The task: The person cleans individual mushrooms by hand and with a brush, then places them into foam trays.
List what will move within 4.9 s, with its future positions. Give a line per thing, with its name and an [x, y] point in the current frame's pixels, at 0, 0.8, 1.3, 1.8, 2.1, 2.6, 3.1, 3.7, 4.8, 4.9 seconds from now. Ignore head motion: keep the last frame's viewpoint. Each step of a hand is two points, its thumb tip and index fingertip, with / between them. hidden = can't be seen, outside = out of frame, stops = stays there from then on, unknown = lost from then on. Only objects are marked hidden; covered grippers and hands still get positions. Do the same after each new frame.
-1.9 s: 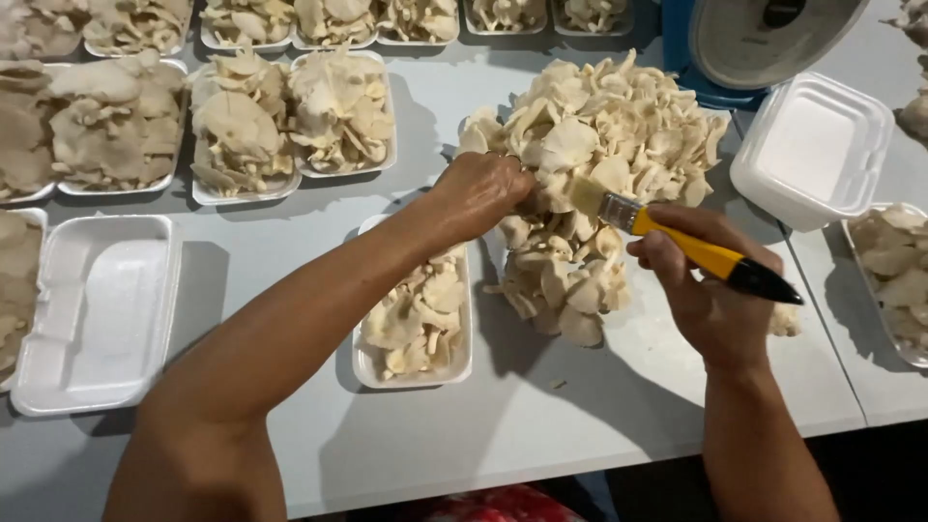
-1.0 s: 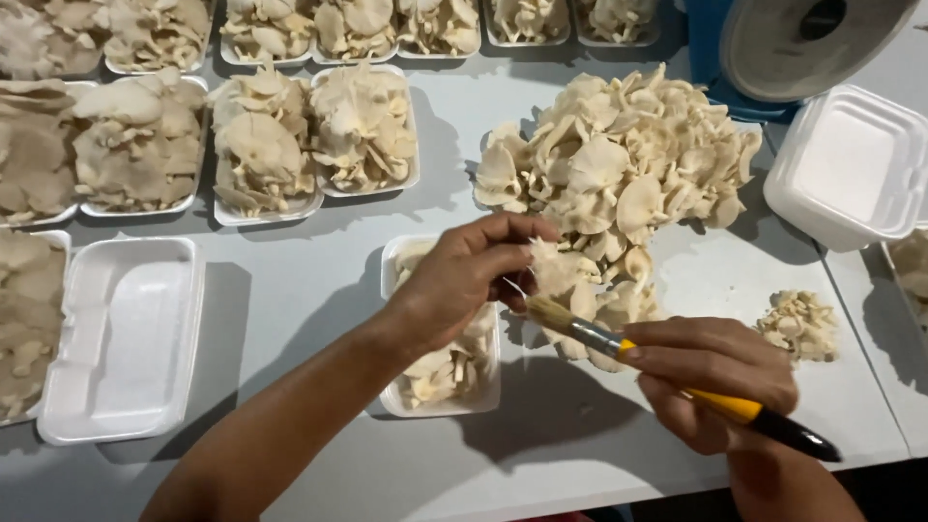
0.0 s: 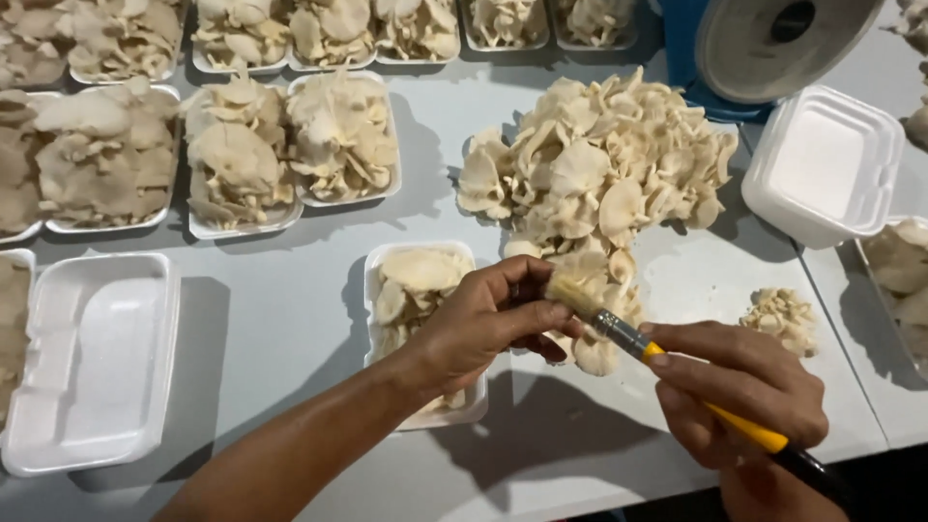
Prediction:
yellow and black paintbrush: [693, 384] [733, 346] [706, 373] [734, 343] [704, 339] [719, 325] [725, 315] [694, 330] [703, 344] [699, 330]
frilly oyster mushroom: [566, 297] [566, 288] [555, 291] [545, 297] [554, 312] [570, 339] [538, 254] [551, 296] [560, 302] [554, 307]
left hand: [568, 313]/[571, 290] [556, 305]/[567, 306] [552, 301]/[557, 289] [520, 308]/[549, 252] [545, 323]/[570, 264] [547, 331]/[576, 257] [531, 268]/[535, 272] [546, 308]/[569, 303] [543, 321]/[563, 276] [550, 331]/[572, 286]
right hand: [671, 377]/[656, 359] [708, 335]/[716, 320] [681, 356]/[672, 341] [717, 340]/[708, 323] [677, 335]/[664, 313] [672, 303]/[666, 293] [691, 294]/[684, 277] [692, 334]/[669, 309] [697, 354]/[670, 325] [690, 336]/[667, 312]

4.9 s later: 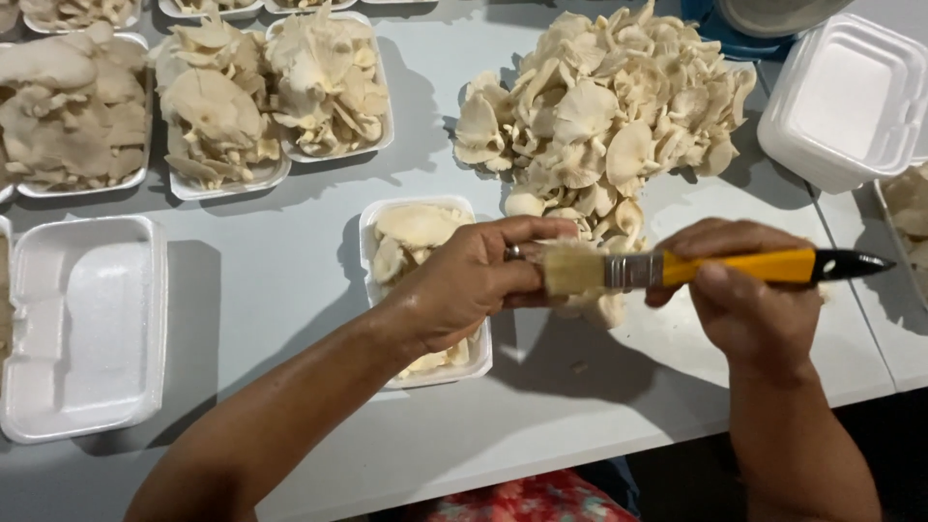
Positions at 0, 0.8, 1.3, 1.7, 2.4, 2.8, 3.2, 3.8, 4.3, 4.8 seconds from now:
yellow and black paintbrush: [713, 268] [737, 247] [737, 246] [758, 236] [765, 224] [746, 225] [736, 226] stops
frilly oyster mushroom: [558, 254] [564, 268] [566, 270] [560, 264] [463, 183] [428, 250] [432, 273] [429, 269] [439, 271] [448, 269]
left hand: [555, 278]/[577, 231] [559, 313]/[579, 231] [556, 289]/[571, 237] [549, 268]/[559, 236] [461, 184]/[475, 165] [421, 251]/[422, 244] [408, 268]/[423, 259] [418, 257]/[425, 247] [423, 268]/[427, 259] [392, 277]/[398, 296]
right hand: [704, 275]/[679, 252] [721, 246]/[697, 228] [724, 243]/[700, 226] [738, 232]/[718, 231] [752, 224]/[728, 206] [731, 224]/[710, 209] [718, 223]/[697, 206] stops

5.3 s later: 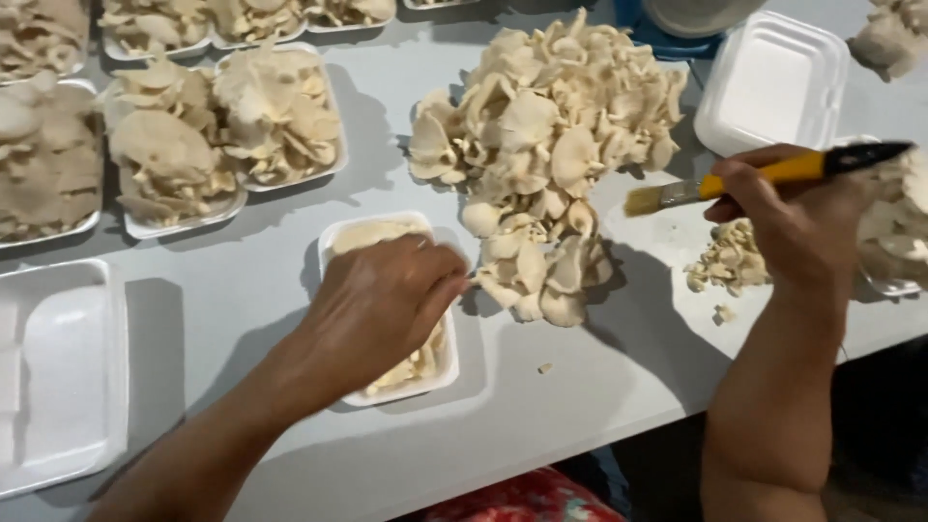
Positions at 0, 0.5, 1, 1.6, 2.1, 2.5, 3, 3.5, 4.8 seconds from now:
yellow and black paintbrush: [761, 174] [727, 180] [729, 211] [674, 231] [656, 236] [621, 249] [619, 247] [640, 233] [748, 218]
small round cream mushroom: hidden hidden [532, 244] [503, 294] [478, 292] [480, 293] [467, 280] hidden hidden
left hand: [460, 278]/[458, 284] [517, 234]/[516, 239] [539, 259]/[533, 242] [491, 315]/[504, 287] [462, 304]/[486, 281] [465, 310]/[488, 286] [447, 295]/[473, 275] [392, 337]/[405, 342] [401, 373]/[431, 366]
right hand: [724, 155]/[725, 167] [697, 169]/[696, 170] [715, 204]/[681, 192] [675, 231]/[643, 218] [660, 239]/[638, 226] [622, 256]/[599, 245] [628, 255]/[606, 242] [629, 237]/[610, 219] [720, 211]/[708, 201]

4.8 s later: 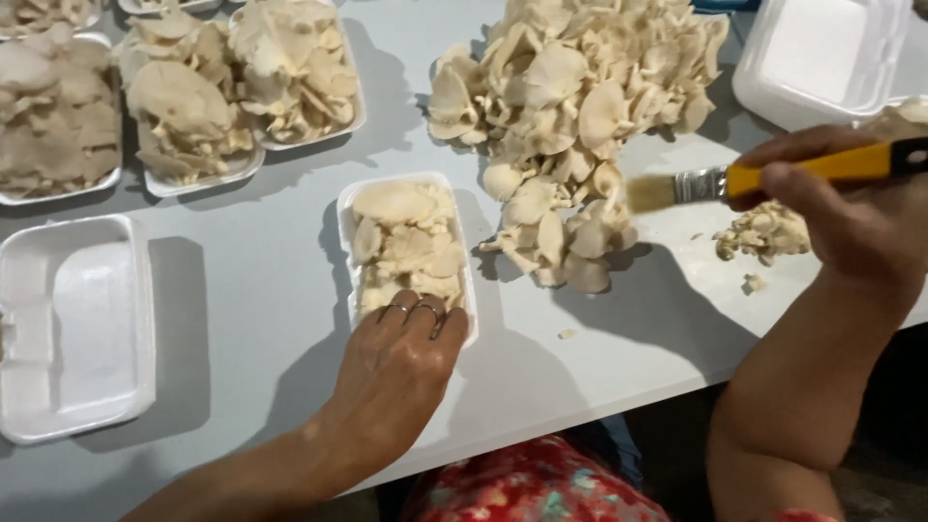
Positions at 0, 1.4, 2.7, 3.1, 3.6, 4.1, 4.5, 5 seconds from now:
yellow and black paintbrush: [790, 174] [716, 180] [745, 166] [913, 133] [914, 126] [808, 148] [808, 152] [709, 181]
small two-lobed oyster mushroom: hidden hidden hidden hidden hidden hidden [514, 116] [465, 165]
left hand: [420, 332]/[450, 324] [483, 177]/[510, 175] [593, 71]/[612, 62] [597, 166]/[617, 170] [800, 175]/[761, 218] [532, 114]/[530, 119] [498, 114]/[522, 125] [478, 178]/[487, 150]
right hand: [759, 166]/[746, 157] [683, 183]/[680, 170] [712, 162]/[706, 157] [919, 112]/[907, 94] [911, 95]/[903, 80] [793, 121]/[778, 109] [792, 126]/[776, 118] [688, 172]/[672, 151]

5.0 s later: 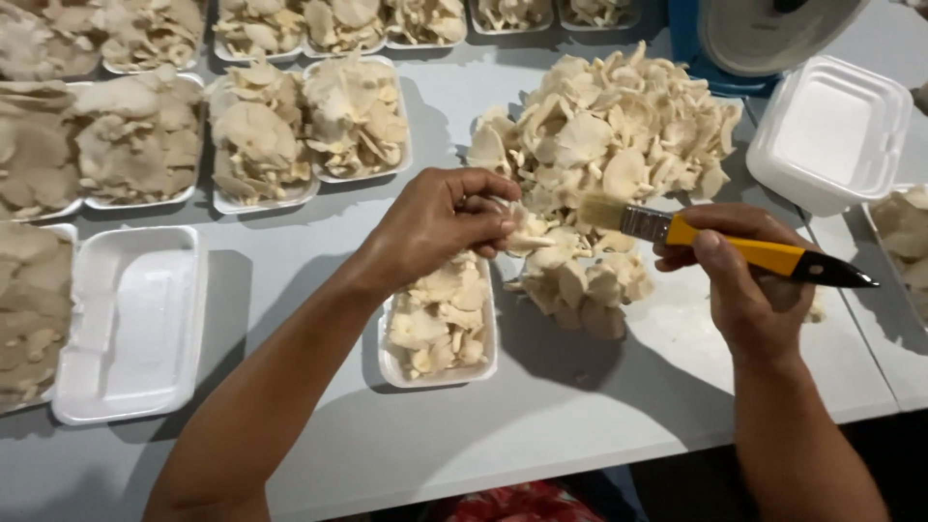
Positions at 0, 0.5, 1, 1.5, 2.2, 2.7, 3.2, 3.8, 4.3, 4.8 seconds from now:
yellow and black paintbrush: [722, 244] [663, 261] [682, 263] [674, 269] [688, 269] [686, 265] [691, 253] [703, 254] [676, 261] [675, 251]
small two-lobed oyster mushroom: [503, 210] [503, 233] [284, 13] [88, 18] [489, 230] [504, 228] [530, 246] [520, 264] [511, 266] [503, 254]
left hand: [514, 223]/[523, 200] [491, 248]/[505, 219] [340, 127]/[285, 33] [93, 40]/outside [480, 247]/[505, 210] [495, 245]/[517, 208] [511, 255]/[537, 219] [497, 261]/[537, 250] [490, 261]/[523, 252] [483, 246]/[520, 240]
right hand: [703, 234]/[690, 214] [667, 264]/[641, 244] [686, 271]/[659, 244] [672, 275]/[648, 253] [707, 280]/[669, 256] [697, 274]/[664, 248] [703, 260]/[673, 236] [693, 250]/[668, 228] [666, 263]/[642, 241] [668, 252]/[646, 229]

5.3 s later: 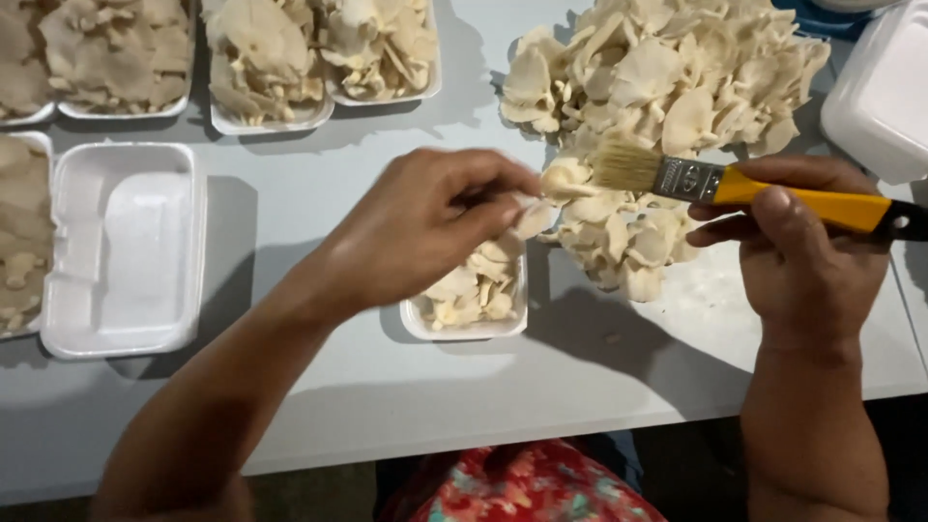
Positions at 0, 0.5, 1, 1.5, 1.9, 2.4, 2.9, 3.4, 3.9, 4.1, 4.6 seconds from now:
yellow and black paintbrush: [771, 196] [783, 223] [785, 224] [806, 215] [873, 187] [792, 178] [805, 183] [792, 212] [716, 251] [741, 238] [725, 255]
small two-lobed oyster mushroom: [532, 220] [416, 329] [424, 320] [439, 318] hidden hidden hidden hidden hidden hidden hidden
small pale oyster mushroom: hidden hidden hidden hidden hidden hidden [566, 111] [513, 202] [538, 241] [538, 230] [553, 282]
left hand: [517, 204]/[541, 202] [401, 331]/[407, 331] [412, 322]/[417, 313] [428, 319]/[427, 312] [433, 321]/[433, 299] [519, 121]/[542, 128] [568, 97]/[570, 109] [524, 195]/[525, 183] [546, 265]/[587, 227] [541, 244]/[569, 216] [557, 297]/[600, 258]
right hand: [770, 193]/[750, 167] [787, 224]/[764, 195] [789, 227]/[768, 194] [814, 217]/[786, 189] [882, 177]/[858, 157] [766, 169]/[760, 151] [773, 170]/[768, 150] [765, 207]/[745, 182] [697, 258]/[676, 234] [718, 237]/[698, 213] [709, 256]/[679, 232]

